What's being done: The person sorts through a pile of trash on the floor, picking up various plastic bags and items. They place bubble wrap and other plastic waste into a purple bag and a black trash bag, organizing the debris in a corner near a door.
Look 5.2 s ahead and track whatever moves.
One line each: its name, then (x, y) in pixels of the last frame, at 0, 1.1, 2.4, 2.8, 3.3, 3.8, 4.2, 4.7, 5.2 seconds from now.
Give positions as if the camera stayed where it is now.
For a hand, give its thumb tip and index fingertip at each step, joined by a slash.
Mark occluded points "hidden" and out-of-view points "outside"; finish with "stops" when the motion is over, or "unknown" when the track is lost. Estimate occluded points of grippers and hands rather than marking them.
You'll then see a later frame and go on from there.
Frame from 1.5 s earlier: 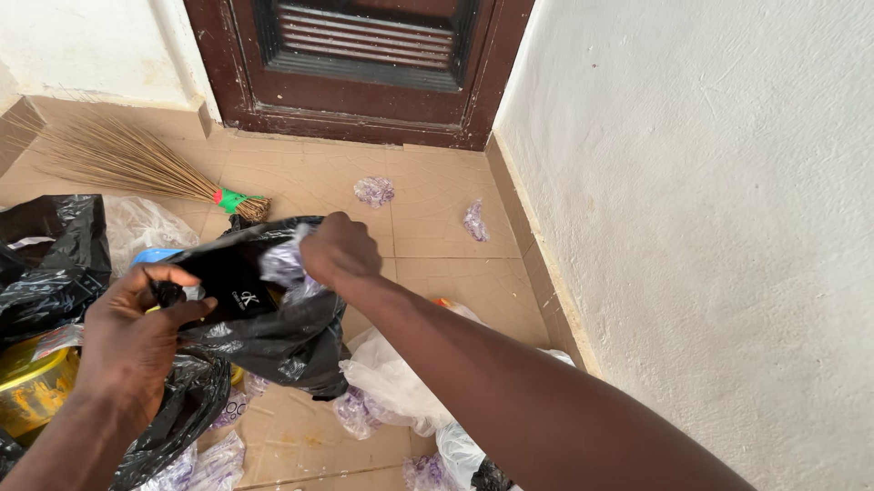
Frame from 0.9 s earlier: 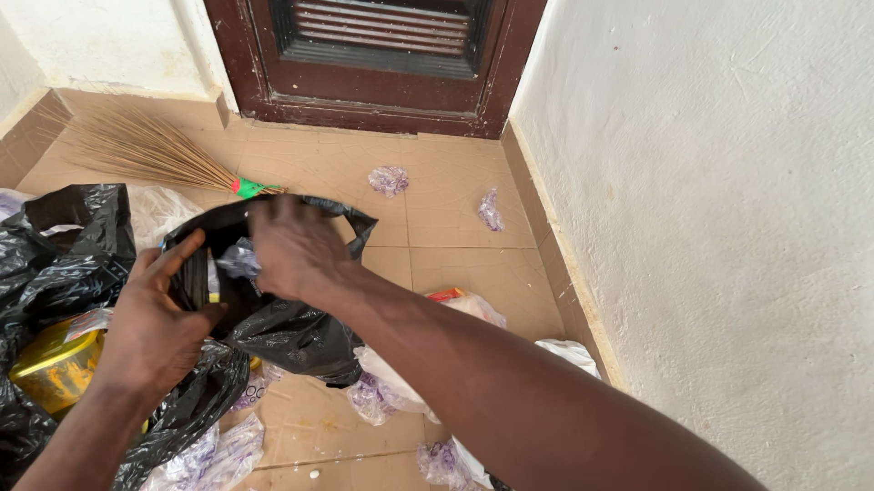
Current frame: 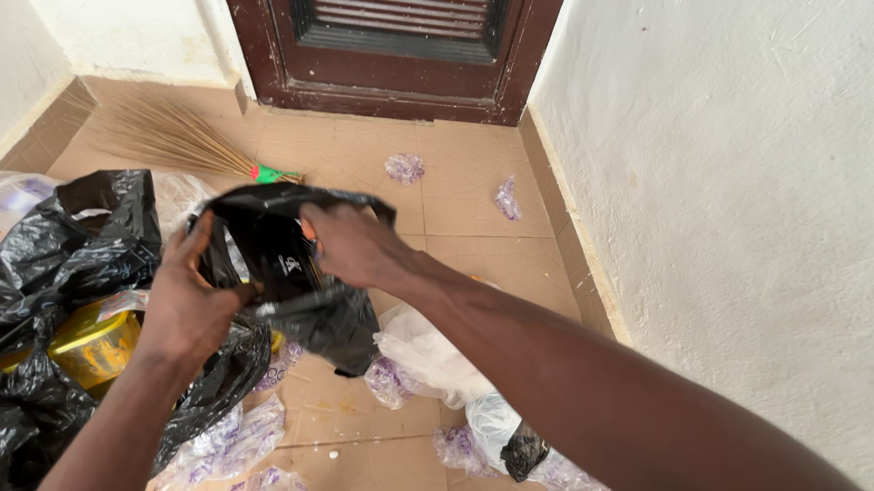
bunch of clear purple-printed wrappers: (232, 441) (232, 441) (271, 480) (339, 382) (505, 416) (585, 355) (564, 335) (552, 323) (438, 273)
clear purple-printed wrapper: (460, 449) (460, 449) (460, 449) (460, 449) (498, 387) (537, 322) hidden hidden hidden
clear purple-printed wrapper: (567, 475) (567, 475) (567, 475) (567, 475) (567, 475) (567, 475) (567, 475) (645, 482) (572, 351)
left hand: (260, 294)/(209, 215) (170, 366)/(185, 354) outside/(220, 465) (299, 467)/(284, 429) outside/(488, 475) (552, 347)/(543, 342) (596, 360)/(570, 325) (582, 349)/(556, 302) (450, 294)/(411, 241)
right hand: (336, 255)/(320, 226) (185, 423)/(197, 413) (283, 487)/(274, 470) (342, 369)/(337, 349) (505, 394)/(497, 375) (624, 355)/(621, 344) (640, 341)/(620, 345) (605, 443)/(608, 389) (507, 291)/(515, 293)

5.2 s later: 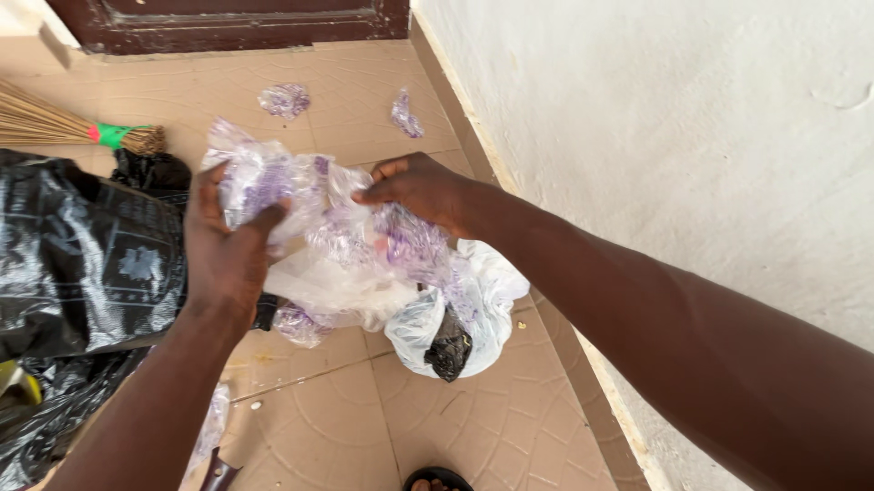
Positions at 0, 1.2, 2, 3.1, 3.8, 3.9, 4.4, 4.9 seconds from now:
black plastic shopping bag with logo: (85, 259) (85, 259) (185, 290) (142, 275) (164, 277) (167, 279) (188, 268) (171, 271)
bunch of clear purple-printed wrappers: (294, 198) (24, 190) outside (141, 177) (104, 173) (85, 159) (124, 176) hidden
left hand: (288, 209)/(239, 162) outside/(28, 177) (74, 318)/(70, 331) outside outside/(28, 164) outside/(30, 165) (12, 141)/(55, 154) outside/(35, 164)
right hand: (353, 199)/(370, 202) outside/(48, 118) outside (114, 149)/(165, 142) (105, 133)/(139, 117) (93, 109)/(120, 94) (144, 232)/(104, 214) (222, 266)/(225, 262)

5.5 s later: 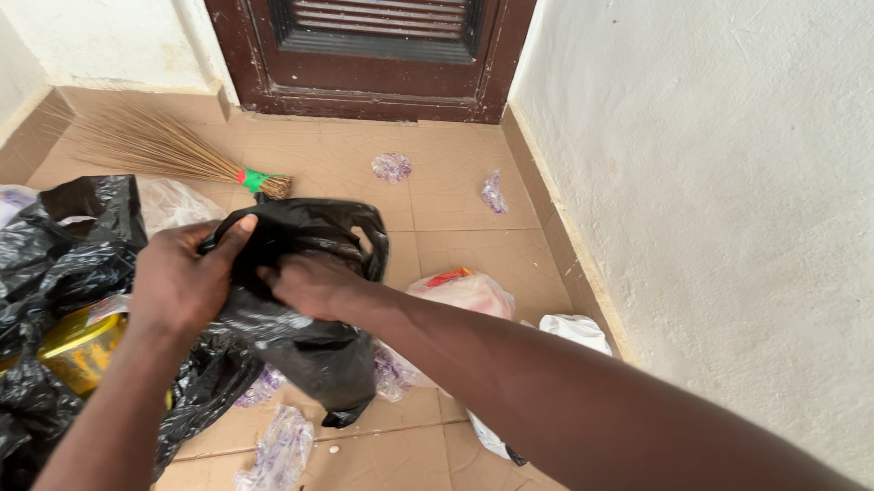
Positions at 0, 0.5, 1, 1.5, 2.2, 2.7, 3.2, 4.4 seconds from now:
black plastic shopping bag with logo: (311, 321) (301, 301) (345, 271) (432, 201) (519, 235) (527, 240) stops
crumpled clear purple-printed wrapper: hidden hidden (522, 378) (522, 378) (522, 378) (522, 378) (519, 363) (301, 289)
white plastic bag: (546, 375) (546, 375) (546, 375) (546, 375) (546, 375) (546, 375) (587, 398) (531, 379)
left hand: (251, 228)/(237, 235) (195, 202)/(207, 215) (243, 169)/(263, 184) (431, 58)/(446, 66) (461, 176)/(435, 153) (473, 296)/(467, 256) (516, 408)/(502, 364) (313, 315)/(301, 287)
right hand: (256, 274)/(277, 273) (301, 284)/(315, 261) (374, 263)/(401, 264) (479, 203)/(505, 234) (537, 237)/(549, 233) (507, 339)/(501, 310) (535, 386)/(521, 337) (378, 363)/(374, 346)

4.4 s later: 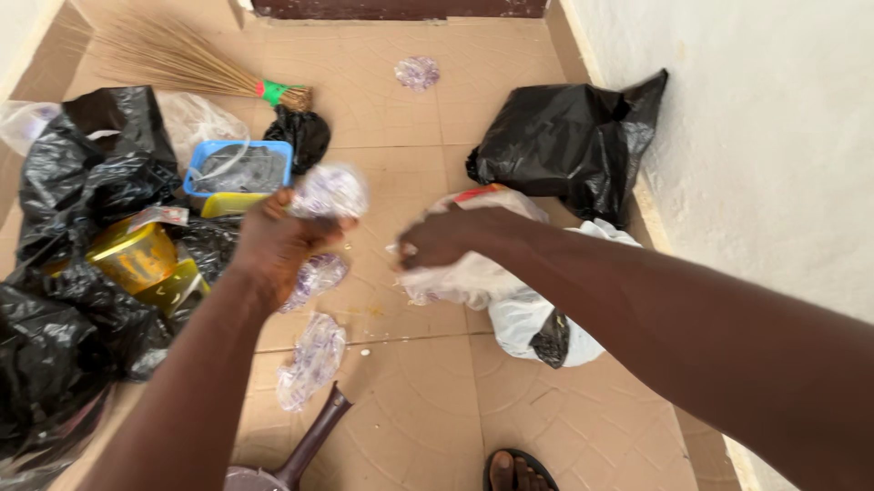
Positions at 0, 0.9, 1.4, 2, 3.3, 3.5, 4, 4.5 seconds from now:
black plastic shopping bag with logo: (571, 143) (571, 143) (571, 143) (571, 143) (555, 130) (555, 134) (566, 135) (495, 173)
crumpled clear purple-printed wrapper: (329, 195) (331, 227) (311, 199) (497, 61) hidden hidden hidden hidden
small crumpled purple wrapper: hidden (432, 282) (415, 184) (620, 58) hidden hidden (658, 139) (622, 169)
left hand: (342, 221)/(328, 192) (348, 212)/(342, 223) (326, 194)/(315, 171) (505, 26)/(510, 25) (612, 162)/(580, 154) (603, 127)/(573, 135) (557, 117)/(553, 107) (491, 118)/(513, 93)
right hand: (410, 273)/(405, 258) (449, 301)/(443, 286) (416, 166)/(438, 172) (623, 35)/(604, 45) (656, 107)/(650, 120) (659, 121)/(655, 132) (641, 121)/(655, 119) (600, 151)/(614, 148)

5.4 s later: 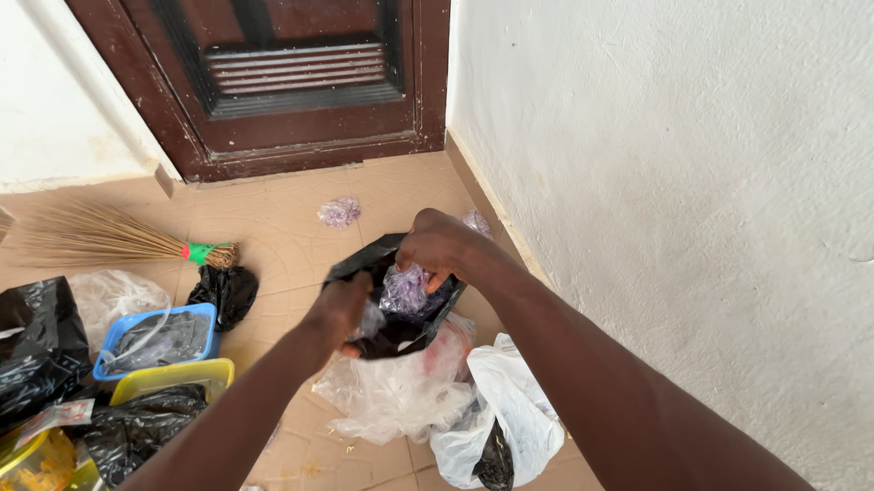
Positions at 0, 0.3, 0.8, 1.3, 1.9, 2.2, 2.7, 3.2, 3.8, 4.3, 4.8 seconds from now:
black plastic shopping bag with logo: (389, 300) (383, 292) (372, 289) (419, 280) (415, 293) (438, 273) stops
long clear purple-printed wrapper: outside outside outside outside outside outside outside outside (134, 486) outside outside
crumpled clear purple-printed wrapper: (369, 318) (377, 299) hidden hidden hidden hidden hidden hidden hidden hidden hidden
small crumpled purple wrapper: (407, 291) (405, 289) (372, 300) hidden hidden hidden hidden hidden hidden hidden hidden
clear wrapper with purple lettering: (248, 427) (248, 427) (248, 427) (248, 427) (248, 427) (248, 427) (248, 427) (248, 427) (248, 427) (248, 427) (231, 442)
large black trash bag with yellow containers: (61, 402) (61, 402) (61, 402) (61, 402) (61, 402) (61, 402) (61, 402) (61, 402) (2, 463) outside outside
left hand: (367, 278)/(370, 298) (378, 282)/(363, 288) (386, 349)/(384, 313) (394, 337)/(398, 332) (336, 333)/(332, 318) (245, 363)/(239, 340) outside/(141, 462) outside outside/(92, 488) outside outside
right hand: (397, 263)/(414, 265) (398, 270)/(410, 272) (400, 302)/(408, 295) (423, 321)/(414, 314) (366, 308)/(385, 299) (272, 351)/(273, 317) (227, 487)/(217, 465) outside (169, 453)/(166, 460) (230, 437)/(225, 417) (251, 484)/(250, 464)

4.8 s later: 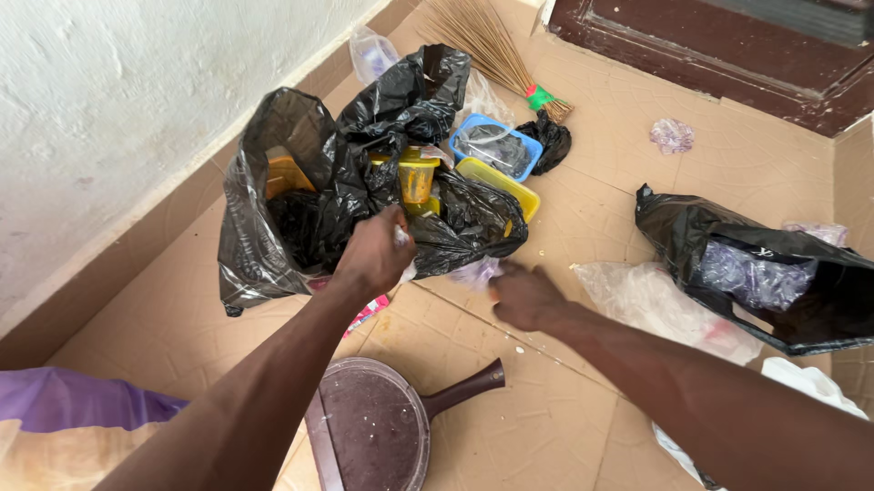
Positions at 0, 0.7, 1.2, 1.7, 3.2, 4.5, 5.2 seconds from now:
black plastic shopping bag with logo: (751, 270) (751, 270) (751, 270) (751, 270) (751, 270) (751, 270) (764, 295)
long clear purple-printed wrapper: (404, 254) (402, 200) (461, 271) (461, 270) (491, 245) (726, 286) (756, 291)
clear wrapper with purple lettering: (477, 273) (461, 174) (496, 186) (510, 262) (535, 267) (790, 308) (745, 306)
left hand: (413, 245)/(402, 234) (412, 198)/(407, 171) (456, 288)/(468, 281) (450, 283)/(460, 252) (523, 226)/(527, 225) (816, 269)/(775, 265) (732, 265)/(775, 246)
right hand: (502, 314)/(501, 300) (467, 170)/(456, 162) (484, 174)/(498, 175) (508, 257)/(526, 253) (522, 244)/(521, 244) (857, 305)/(867, 273) (804, 299)/(801, 285)

